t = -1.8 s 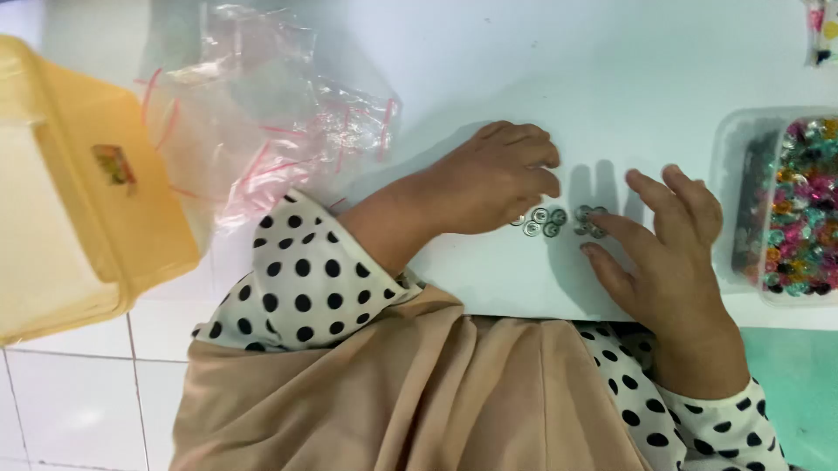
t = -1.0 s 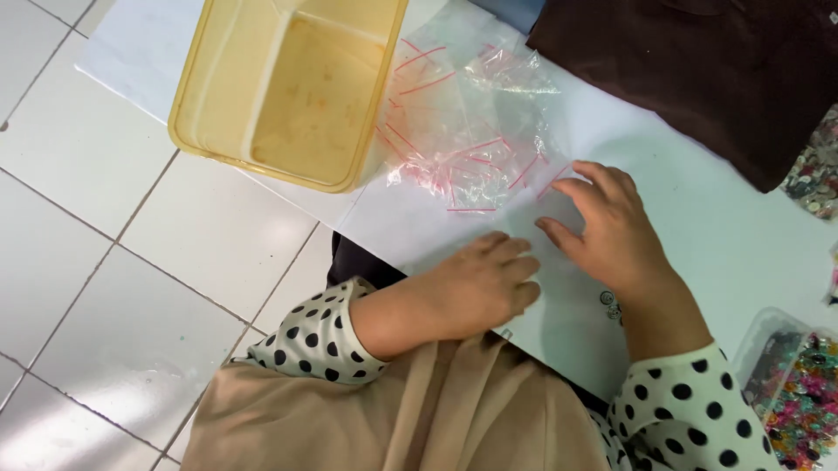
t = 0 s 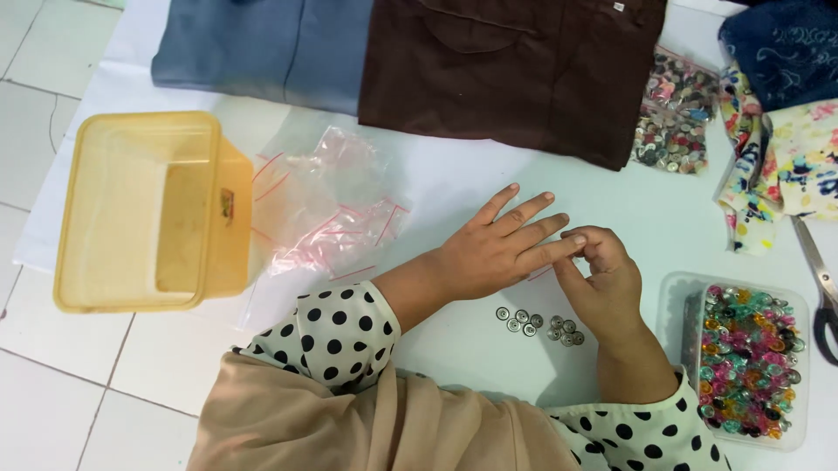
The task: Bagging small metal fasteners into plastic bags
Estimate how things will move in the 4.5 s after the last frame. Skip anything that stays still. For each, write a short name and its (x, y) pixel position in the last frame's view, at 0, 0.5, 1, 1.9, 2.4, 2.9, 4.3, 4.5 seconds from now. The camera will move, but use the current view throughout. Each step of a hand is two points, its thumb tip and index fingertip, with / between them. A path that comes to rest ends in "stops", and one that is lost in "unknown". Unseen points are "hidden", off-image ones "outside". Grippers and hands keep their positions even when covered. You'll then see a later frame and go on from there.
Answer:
small clear zip bag with red seal: (541, 268) (529, 260) (529, 259) (533, 262) (529, 263) (530, 270) (536, 282) (538, 290)
round silver metal fastener: (568, 326) (568, 326) (568, 326) (568, 326) (568, 326) (568, 326) (580, 297) hidden
left hand: (528, 264)/(580, 239) (522, 268)/(539, 231) (527, 275)/(542, 223) (543, 275)/(551, 234) (547, 284)/(546, 237) (545, 300)/(549, 243) (541, 314)/(554, 254) (543, 324)/(559, 261)
right hand: (561, 251)/(568, 235) (569, 250)/(573, 229) (535, 259)/(539, 261) (543, 250)/(550, 252) (600, 316)/(599, 294) (589, 335)/(587, 327) (593, 294)/(586, 293) (566, 280)/(564, 272)

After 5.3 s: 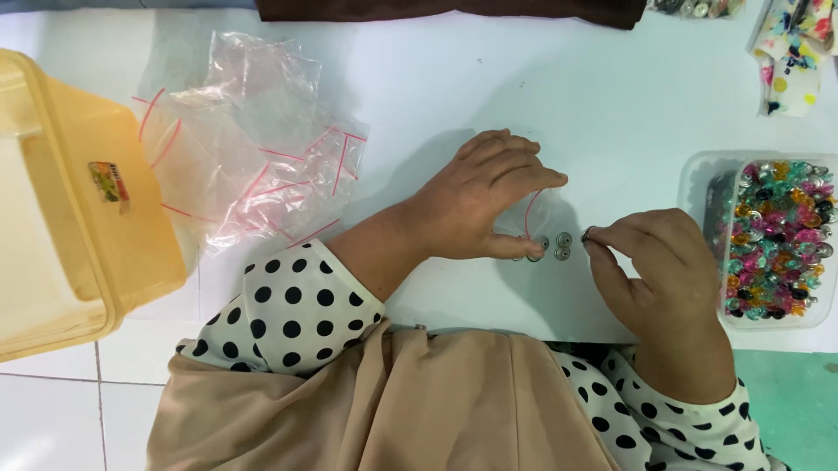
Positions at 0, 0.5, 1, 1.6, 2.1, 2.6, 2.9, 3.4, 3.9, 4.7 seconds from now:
small clear zip bag with red seal: (541, 212) (528, 210) (532, 214) (545, 242) (525, 214) (522, 202) (501, 177) (494, 168) (499, 179) (520, 191)
round silver metal fastener: (564, 239) (564, 239) (569, 252) (575, 270) hidden hidden hidden hidden hidden hidden
round silver metal fastener: (562, 253) (562, 253) hidden hidden hidden (569, 226) hidden hidden hidden hidden
left hand: (539, 255)/(557, 180) (532, 248)/(547, 174) (532, 252)/(553, 181) (547, 278)/(571, 213) (528, 253)/(547, 178) (534, 243)/(551, 162) (520, 219)/(529, 135) (513, 209)/(516, 125) (519, 221)/(525, 138) (536, 232)/(552, 156)
right hand: (595, 231)/(595, 234) (560, 269)/(567, 232) (565, 253)/(564, 245) (591, 261)/(586, 267) (574, 255)/(562, 254) (584, 232)/(565, 244) (562, 209)/(559, 209) (531, 249)/(519, 232) (526, 236)/(518, 231) (598, 197)/(576, 199)

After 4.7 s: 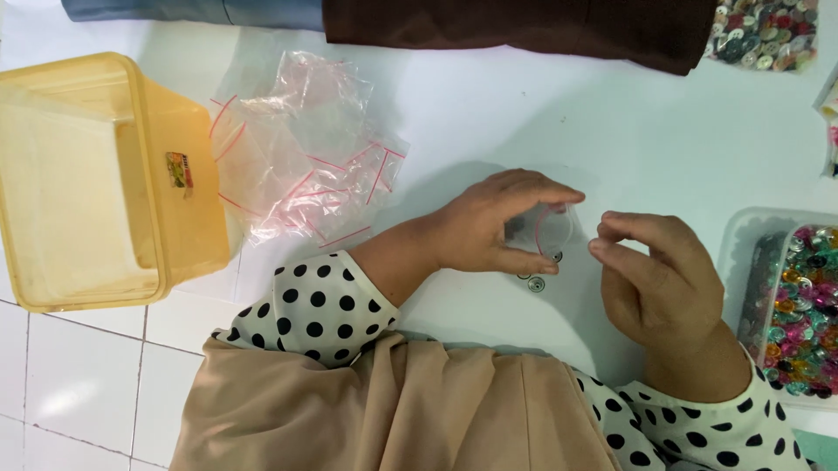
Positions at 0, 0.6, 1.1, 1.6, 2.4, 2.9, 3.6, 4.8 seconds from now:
small clear zip bag with red seal: (543, 229) (527, 215) (536, 231) (528, 208) (542, 231) (511, 183) (513, 200) (574, 186)
round silver metal fastener: (536, 284) (536, 284) (536, 284) (536, 284) (536, 284) (536, 284) (536, 284) (658, 302)
left hand: (555, 272)/(579, 199) (540, 254)/(559, 185) (551, 270)/(571, 204) (544, 242)/(557, 174) (553, 268)/(567, 197) (535, 217)/(532, 143) (533, 237)/(536, 166) (587, 246)/(625, 141)
right hand: (621, 247)/(598, 245) (573, 248)/(555, 244) (605, 231)/(602, 233) (547, 264)/(553, 261) (588, 262)/(598, 237) (527, 280)/(525, 269) (549, 284)/(534, 271) (688, 345)/(634, 336)

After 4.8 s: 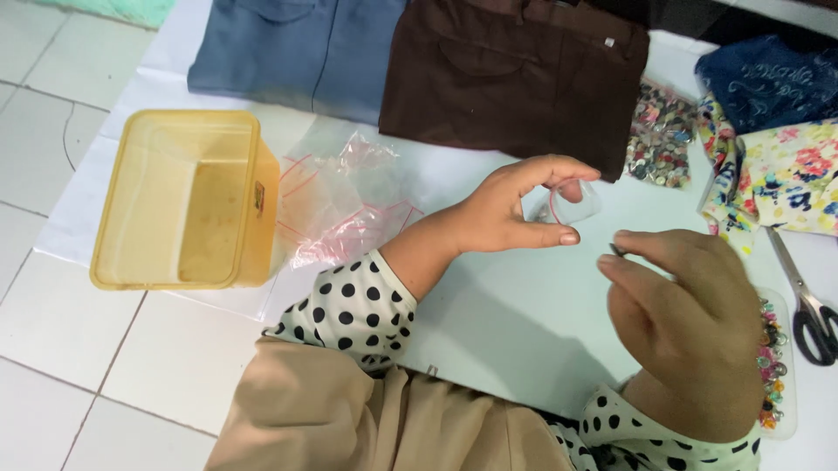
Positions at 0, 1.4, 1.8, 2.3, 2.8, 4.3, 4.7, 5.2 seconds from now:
small clear zip bag with red seal: (564, 201) (551, 162) (556, 175) (627, 160) (621, 163) (616, 141) (611, 139) (617, 147)
left hand: (573, 240)/(591, 176) (569, 186)/(568, 129) (566, 202)/(570, 127) (579, 204)/(585, 181) (580, 200)/(584, 166) (572, 189)/(577, 163) (572, 184)/(562, 183) (577, 194)/(571, 185)
right hand: (634, 264)/(606, 267) (584, 187)/(587, 198) (562, 197)/(566, 199) (631, 185)/(646, 182) (604, 196)/(633, 154) (590, 198)/(626, 164) (589, 194)/(622, 156) (610, 186)/(647, 154)

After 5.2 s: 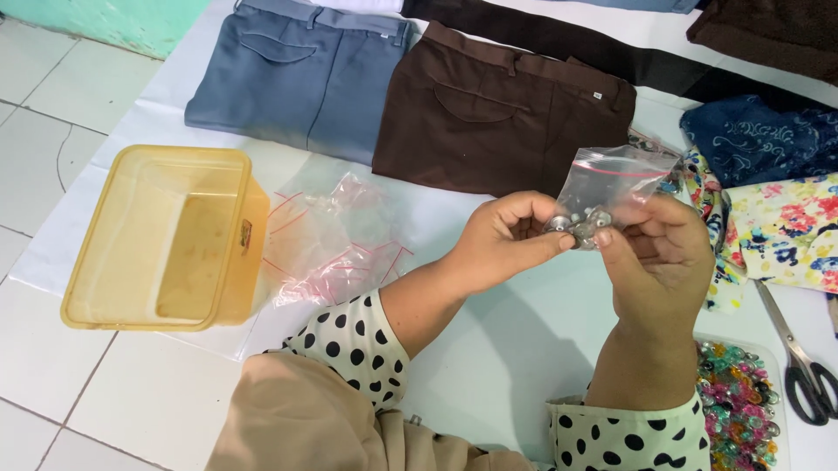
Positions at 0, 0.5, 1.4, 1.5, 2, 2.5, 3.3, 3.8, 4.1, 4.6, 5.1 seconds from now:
small clear zip bag with red seal: (608, 196) (606, 192) (586, 211) (580, 208) (583, 194) (590, 206) (595, 218) (579, 230) (548, 268) (436, 338) (260, 345)
left hand: (569, 241)/(562, 232) (564, 230)/(572, 217) (568, 237)/(575, 216) (565, 233)/(571, 226) (566, 241)/(573, 217) (561, 229)/(569, 214) (560, 231)/(572, 223) (553, 224)/(558, 213) (518, 261)/(522, 258) (398, 349)/(402, 343) (193, 370)/(216, 342)
right hand: (601, 234)/(638, 204) (593, 237)/(639, 189) (586, 238)/(605, 211) (578, 240)/(604, 208) (599, 233)/(622, 200) (591, 235)/(619, 212) (607, 236)/(612, 216) (599, 239)/(612, 223) (591, 260)/(597, 243) (484, 324)/(472, 318) (314, 317)/(313, 319)

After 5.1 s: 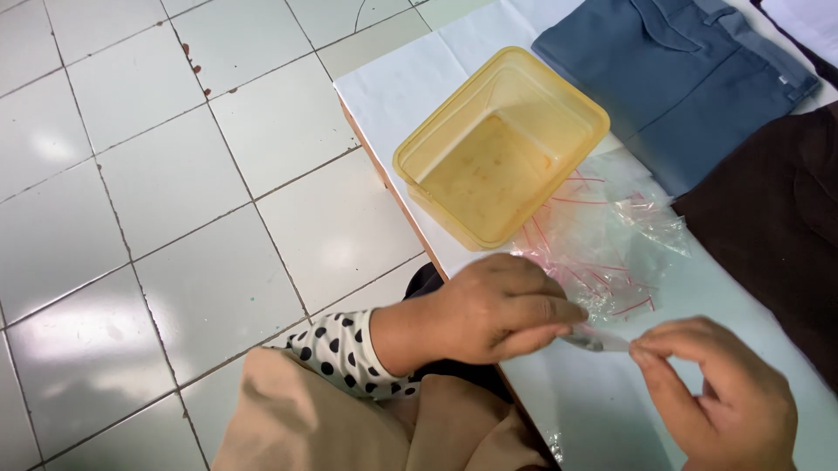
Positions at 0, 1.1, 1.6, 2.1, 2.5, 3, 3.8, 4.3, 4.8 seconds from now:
small clear zip bag with red seal: (596, 340) (500, 210) hidden hidden hidden hidden hidden hidden hidden
left hand: (559, 329)/(584, 316) (458, 213)/(452, 162) (499, 172)/(501, 132) outside outside outside outside outside outside
right hand: (642, 348)/(640, 349) (621, 291)/(629, 280) outside outside outside outside outside outside outside

